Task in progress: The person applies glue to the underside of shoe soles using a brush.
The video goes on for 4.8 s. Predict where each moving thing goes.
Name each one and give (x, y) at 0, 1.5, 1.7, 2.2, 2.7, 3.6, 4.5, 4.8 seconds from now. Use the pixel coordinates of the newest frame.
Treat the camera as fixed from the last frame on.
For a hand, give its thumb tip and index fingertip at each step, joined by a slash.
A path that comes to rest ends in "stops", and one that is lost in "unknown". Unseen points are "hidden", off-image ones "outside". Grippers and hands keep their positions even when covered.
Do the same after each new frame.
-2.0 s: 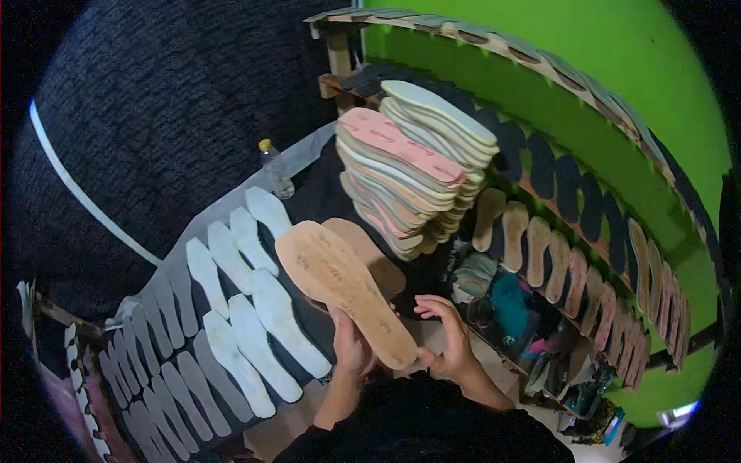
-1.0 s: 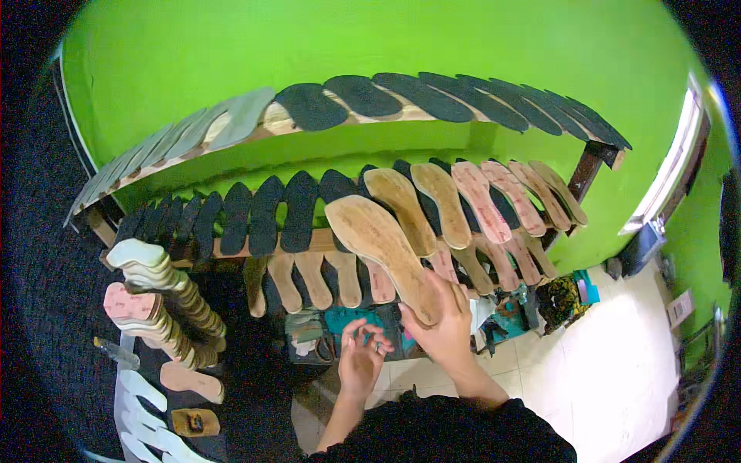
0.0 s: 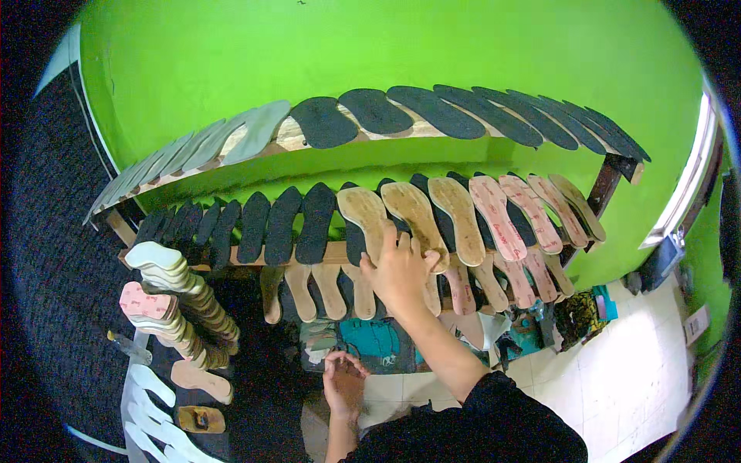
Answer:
tan insole: (370, 225) (201, 327) (201, 327) (201, 327) hidden hidden hidden hidden
tan insole: (201, 381) (202, 379) (196, 380) (146, 414) (172, 462) (182, 461) (196, 450) (194, 460)
blue-handled glue brush: (203, 420) (203, 420) (203, 420) (203, 420) (203, 420) (193, 414) (168, 441) (195, 453)
left hand: (329, 364)/(342, 355) outside outside/(188, 460) (165, 455)/(167, 435) outside/(175, 447) outside/(193, 449) outside/(210, 440) outside/(204, 449)
right hand: (367, 259)/(389, 229) (235, 395)/(224, 372) (228, 392)/(217, 370) (190, 423)/(169, 396) (209, 440)/(176, 408) (209, 404)/(190, 410) (195, 449)/(176, 444) (213, 455)/(200, 451)

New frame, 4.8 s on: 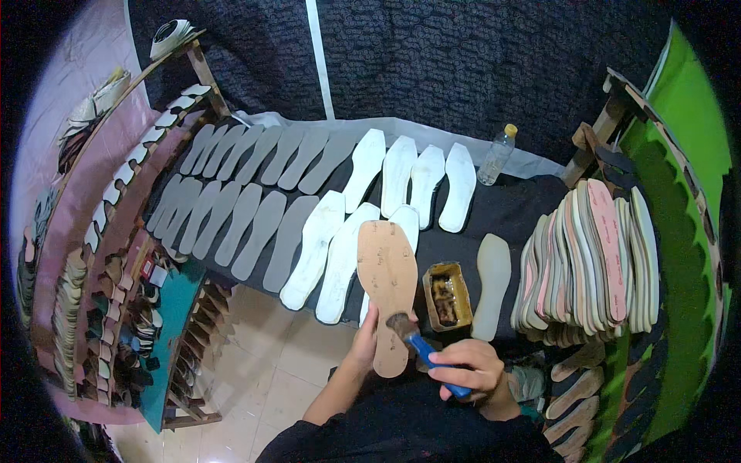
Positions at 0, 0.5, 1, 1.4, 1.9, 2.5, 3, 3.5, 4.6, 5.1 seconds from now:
tan insole: (389, 293) (398, 302) (392, 305) (380, 299) (396, 306) (385, 301) (349, 292) (342, 295) stops
blue-handled glue brush: (425, 352) (414, 301) (422, 319) (406, 353) (424, 307) (427, 299) (415, 379) (419, 384) (412, 382) (410, 362)
left hand: (369, 301)/(407, 300) (376, 311)/(413, 311) (365, 310)/(403, 310) (357, 308)/(396, 304) (372, 312)/(409, 312) (361, 308)/(403, 307) (330, 302)/(371, 293) (324, 302)/(359, 292) (317, 305)/(359, 297) (322, 305)/(364, 296)
right hand: (432, 391)/(435, 369) (420, 349)/(423, 328) (429, 367)/(432, 343) (417, 387)/(413, 372) (430, 342)/(432, 328) (434, 337)/(432, 321) (428, 399)/(416, 386) (426, 397)/(420, 381) (432, 396)/(423, 386) (424, 389)/(420, 373)

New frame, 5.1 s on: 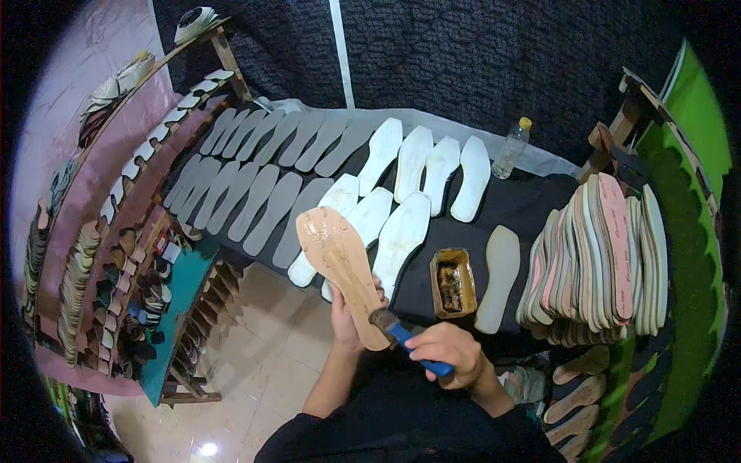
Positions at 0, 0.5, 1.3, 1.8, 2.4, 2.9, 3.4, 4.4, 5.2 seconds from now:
tan insole: (345, 275) (343, 272) (364, 275) (361, 276) (350, 276) (364, 278) (372, 282) (359, 280) (352, 282)
blue-handled glue brush: (408, 340) (412, 344) (410, 325) (396, 335) (395, 337) (396, 303) (397, 313) (389, 329) (382, 331)
left hand: (328, 282)/(370, 276) (322, 281)/(364, 272) (341, 284)/(381, 275) (339, 284)/(382, 280) (329, 284)/(368, 276) (340, 286)/(377, 279) (348, 291)/(373, 281) (338, 287)/(371, 280) (330, 290)/(365, 281)
right hand: (419, 371)/(416, 353) (420, 374)/(418, 357) (417, 365)/(416, 348) (409, 374)/(405, 360) (406, 374)/(402, 359) (406, 350)/(404, 328) (407, 355)/(404, 336) (401, 364)/(394, 349) (394, 368)/(387, 352)

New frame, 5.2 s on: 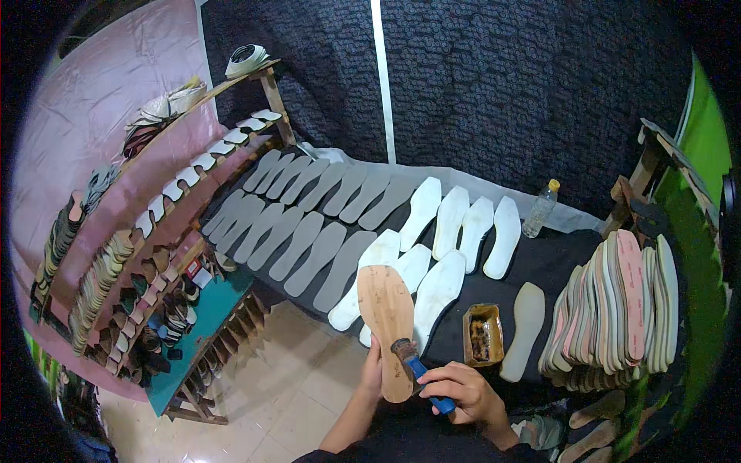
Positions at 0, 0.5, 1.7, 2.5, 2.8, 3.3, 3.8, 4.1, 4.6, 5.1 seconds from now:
tan insole: (389, 330) (392, 323) (390, 316) (388, 318) (388, 316) (392, 320) (395, 318) (402, 322) (417, 331) (418, 334)
blue-handled glue brush: (420, 373) (434, 361) (451, 340) (442, 343) (446, 347) (439, 353) (440, 353) (447, 350) (448, 313) (465, 319)
left hand: (369, 335)/(401, 329) (373, 329)/(406, 323) (368, 322)/(408, 321) (365, 324)/(403, 322) (367, 323)/(403, 321) (370, 327)/(402, 324) (373, 327)/(405, 323) (380, 329)/(408, 325) (400, 339)/(406, 320) (398, 341)/(402, 323)
right hand: (428, 406)/(423, 391) (438, 396)/(437, 377) (445, 390)/(463, 364) (436, 390)/(451, 367) (453, 403)/(459, 374) (447, 402)/(454, 377) (443, 398)/(452, 373) (447, 390)/(457, 368) (443, 357)/(455, 332) (475, 357)/(486, 327)

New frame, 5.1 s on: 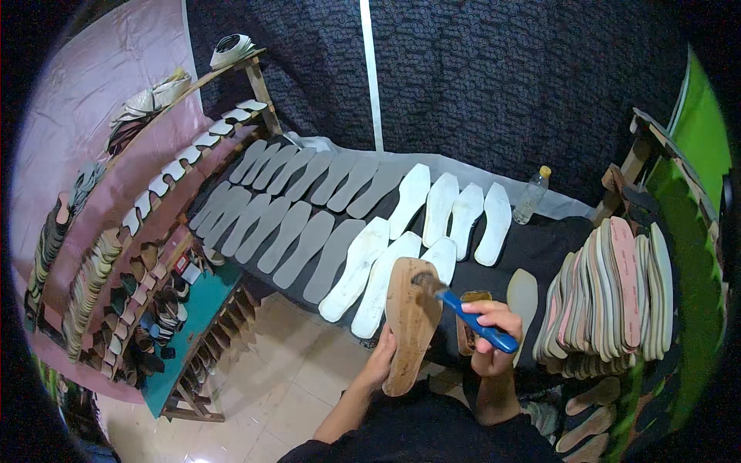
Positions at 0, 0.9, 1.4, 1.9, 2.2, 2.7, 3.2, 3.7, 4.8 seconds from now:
tan insole: (411, 324) (396, 322) (398, 315) (420, 302) (433, 296) (466, 312) (488, 356) outside hidden
blue-handled glue brush: (461, 309) (449, 317) (445, 381) (498, 339) (482, 335) stops
left hand: (391, 332)/(394, 313) (377, 328)/(384, 311) (377, 321)/(401, 311) (399, 304)/(430, 307) (411, 293)/(446, 311) (440, 297)/(471, 325) (463, 339)/(489, 372) (538, 446)/outside outside
right hand: (472, 347)/(481, 316) (458, 348)/(466, 319) (439, 391)/(449, 371) (494, 346)/(505, 338) (475, 342)/(485, 334) (470, 359)/(488, 348) (479, 433)/(497, 435) outside unknown

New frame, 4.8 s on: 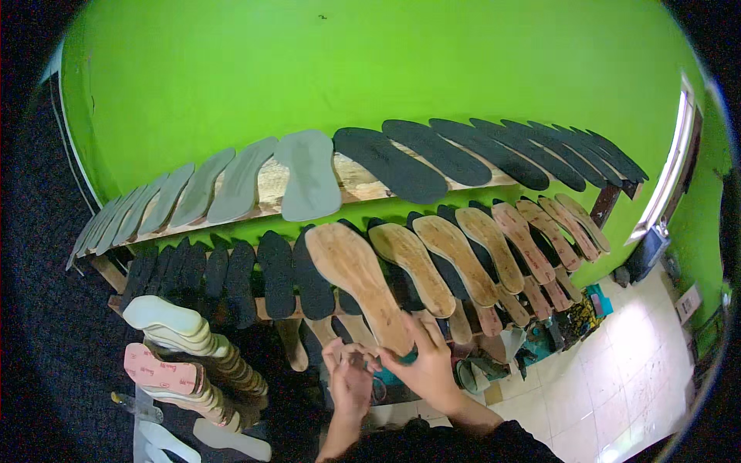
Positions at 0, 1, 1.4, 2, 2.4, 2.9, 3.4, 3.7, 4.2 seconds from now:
tan insole: (361, 284) (357, 267) (357, 274) stops
pink and gray-beige insole: (233, 441) (233, 441) (233, 441) (233, 441) (233, 441) (225, 436) (197, 436) outside outside
left hand: (344, 361)/(340, 341) (311, 358)/(320, 354) (326, 367)/(338, 363) (299, 434)/(303, 425) outside outside outside outside outside
right hand: (383, 353)/(403, 316) (360, 314)/(386, 283) (388, 341)/(397, 319) (348, 408)/(344, 403) (285, 449)/(277, 444) (254, 452)/(237, 429) (228, 451)/(218, 428) outside outside

